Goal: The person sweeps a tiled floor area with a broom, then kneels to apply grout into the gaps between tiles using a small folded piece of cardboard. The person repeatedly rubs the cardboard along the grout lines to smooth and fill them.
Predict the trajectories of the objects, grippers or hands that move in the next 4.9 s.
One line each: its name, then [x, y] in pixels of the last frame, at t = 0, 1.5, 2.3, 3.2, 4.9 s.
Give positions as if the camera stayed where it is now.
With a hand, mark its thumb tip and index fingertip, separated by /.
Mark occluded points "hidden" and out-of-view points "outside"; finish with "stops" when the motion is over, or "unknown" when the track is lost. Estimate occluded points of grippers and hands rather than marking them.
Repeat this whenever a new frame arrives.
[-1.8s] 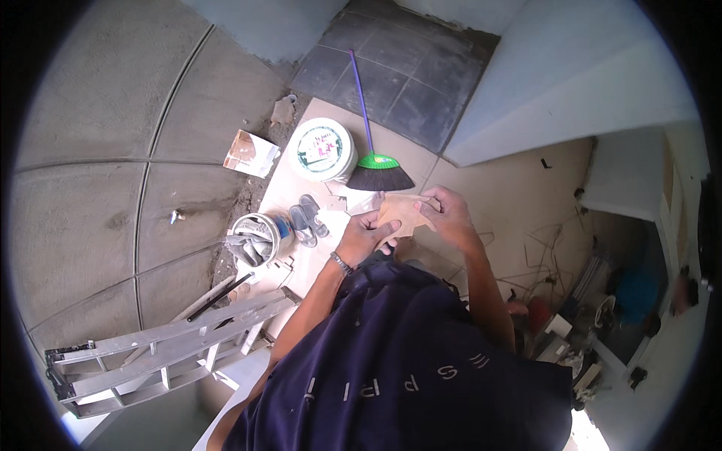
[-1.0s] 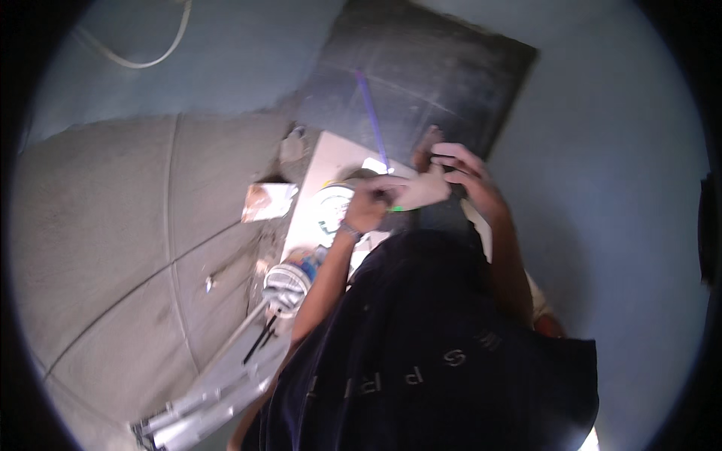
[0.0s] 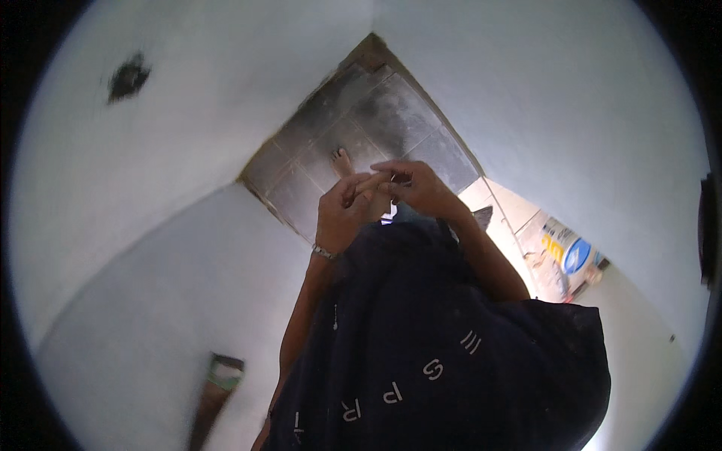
small piece of brown cardboard: [376, 187] [426, 142] [489, 171] [482, 164] [479, 165]
left hand: [370, 189]/[367, 175] [432, 138]/[432, 136] [431, 137]/[442, 140] [435, 144]/[441, 147] [434, 144]/[442, 146]
right hand: [384, 186]/[376, 171] [427, 143]/[427, 142] [484, 167]/[486, 172] [481, 157]/[479, 159] [479, 164]/[480, 168]

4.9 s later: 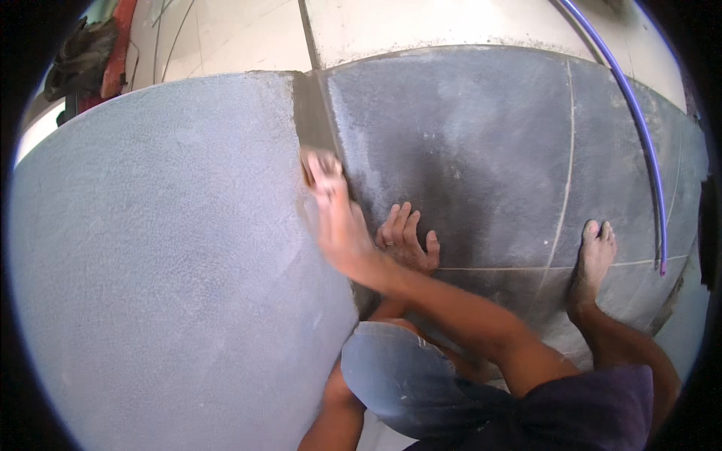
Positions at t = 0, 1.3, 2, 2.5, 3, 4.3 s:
small piece of brown cardboard: [316, 163] [322, 83] [312, 111] [422, 243] [496, 202] [503, 255]
left hand: [429, 232]/[413, 213] [437, 227]/[425, 209] [432, 229]/[418, 209] [433, 224]/[415, 200] [443, 232]/[436, 201] [485, 256]/[466, 245]
right hand: [311, 168]/[317, 149] [325, 129]/[324, 131] [321, 130]/[317, 101] [422, 187]/[420, 181] [475, 182]/[468, 183] [511, 252]/[505, 242]

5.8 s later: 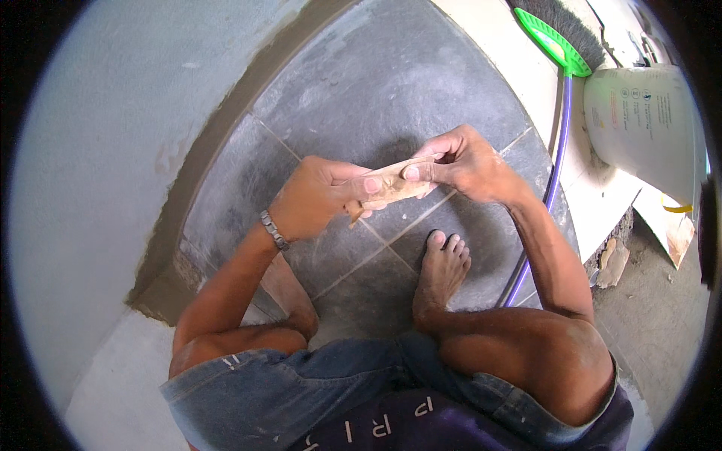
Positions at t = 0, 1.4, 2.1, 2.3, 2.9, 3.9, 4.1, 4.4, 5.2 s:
small piece of brown cardboard: [389, 186] [383, 185] [371, 151] [384, 171] [378, 167] [386, 172] [386, 174] [391, 166] [384, 178]
left hand: [374, 184]/[374, 182] [360, 164]/[366, 156] [365, 159]/[371, 155] [371, 173]/[370, 167] [372, 161]/[374, 155] [369, 167]/[379, 152] [371, 164]/[378, 157] [373, 163]/[382, 157] [367, 165]/[383, 161]
right hand: [409, 173]/[409, 177] [403, 168]/[388, 165] [378, 161]/[380, 161] [391, 175]/[389, 173] [389, 161]/[383, 164] [411, 153]/[400, 149] [408, 173]/[394, 155] [409, 144]/[402, 153] [410, 165]/[390, 154]

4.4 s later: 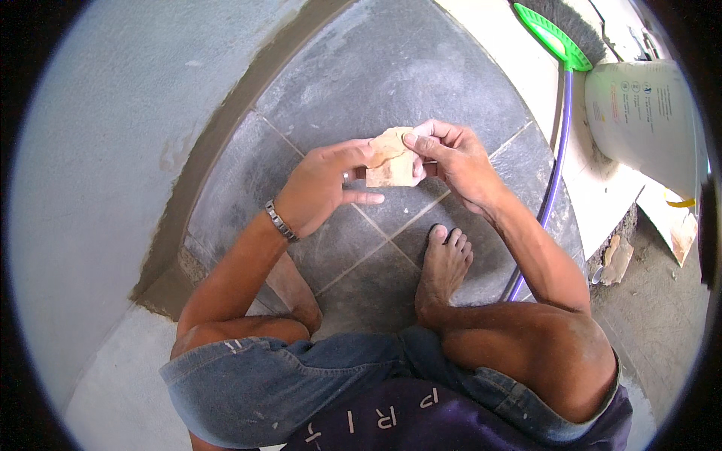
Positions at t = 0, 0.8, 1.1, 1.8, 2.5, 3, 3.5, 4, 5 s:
small piece of brown cardboard: [390, 159] [384, 171] [378, 165] [380, 178] [380, 167] [392, 163] [393, 152] [371, 126] [390, 163]
left hand: [373, 156]/[382, 151] [367, 158]/[383, 154] [365, 158]/[380, 141] [361, 162]/[365, 153] [372, 157]/[373, 155] [376, 152]/[377, 148] [368, 150]/[374, 153] [366, 150]/[376, 145] [367, 155]/[380, 148]
right hand: [408, 137]/[402, 146] [409, 158]/[389, 146] [409, 163]/[387, 145] [402, 186]/[381, 163] [398, 163]/[390, 154] [400, 155]/[397, 159] [410, 138]/[417, 123] [385, 160]/[381, 141] [413, 154]/[396, 145]

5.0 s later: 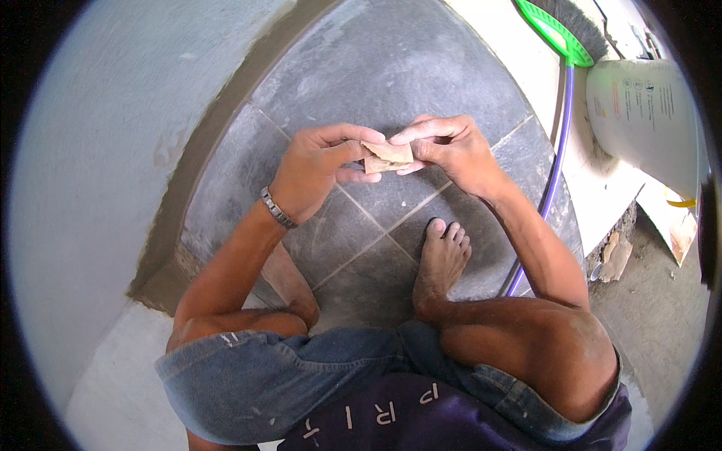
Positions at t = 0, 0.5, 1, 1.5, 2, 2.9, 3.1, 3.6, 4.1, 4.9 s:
small piece of brown cardboard: [387, 156] [388, 153] [382, 156] [380, 151] [376, 142] [369, 134] [378, 144] [380, 170] [348, 104] [304, 67]
left hand: [364, 148]/[377, 141] [370, 151]/[369, 139] [370, 149]/[371, 147] [371, 145]/[374, 141] [376, 146]/[373, 129] [355, 123]/[355, 113] [359, 131]/[366, 126] [365, 161]/[365, 162] [344, 134]/[348, 111] [295, 91]/[321, 86]
right hand: [411, 147]/[393, 137] [401, 141]/[393, 139] [397, 155]/[384, 152] [400, 156]/[390, 149] [394, 139]/[389, 131] [387, 143]/[385, 137] [394, 147]/[390, 145] [391, 161]/[389, 158] [363, 103]/[345, 106] [329, 51]/[327, 60]

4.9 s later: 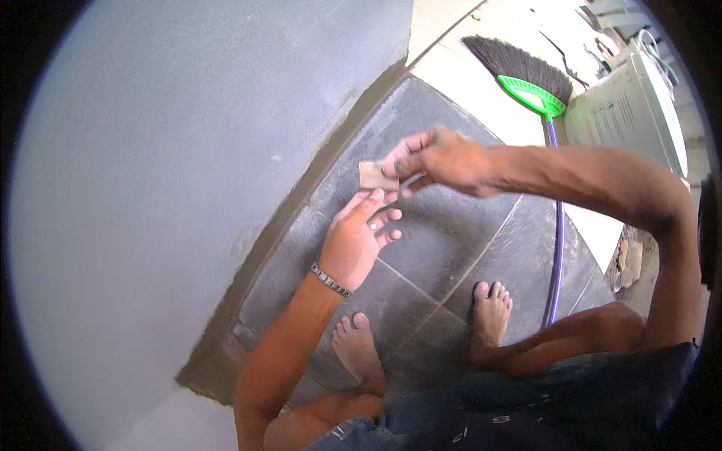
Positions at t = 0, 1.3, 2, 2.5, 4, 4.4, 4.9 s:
small piece of brown cardboard: [376, 175] [388, 73] [380, 80] [392, 76] [398, 86] stops
left hand: [373, 195]/[387, 190] [324, 233]/[316, 233] [326, 235]/[315, 233] [329, 231]/[319, 229] [334, 236]/[332, 227] [332, 239]/[326, 226] [331, 238]/[326, 228]
right hand: [394, 162]/[392, 169] [393, 76]/[393, 76] [386, 86]/[385, 88] [398, 82]/[395, 81] [402, 81]/[407, 77] [398, 84]/[401, 84] [396, 85]/[400, 85]

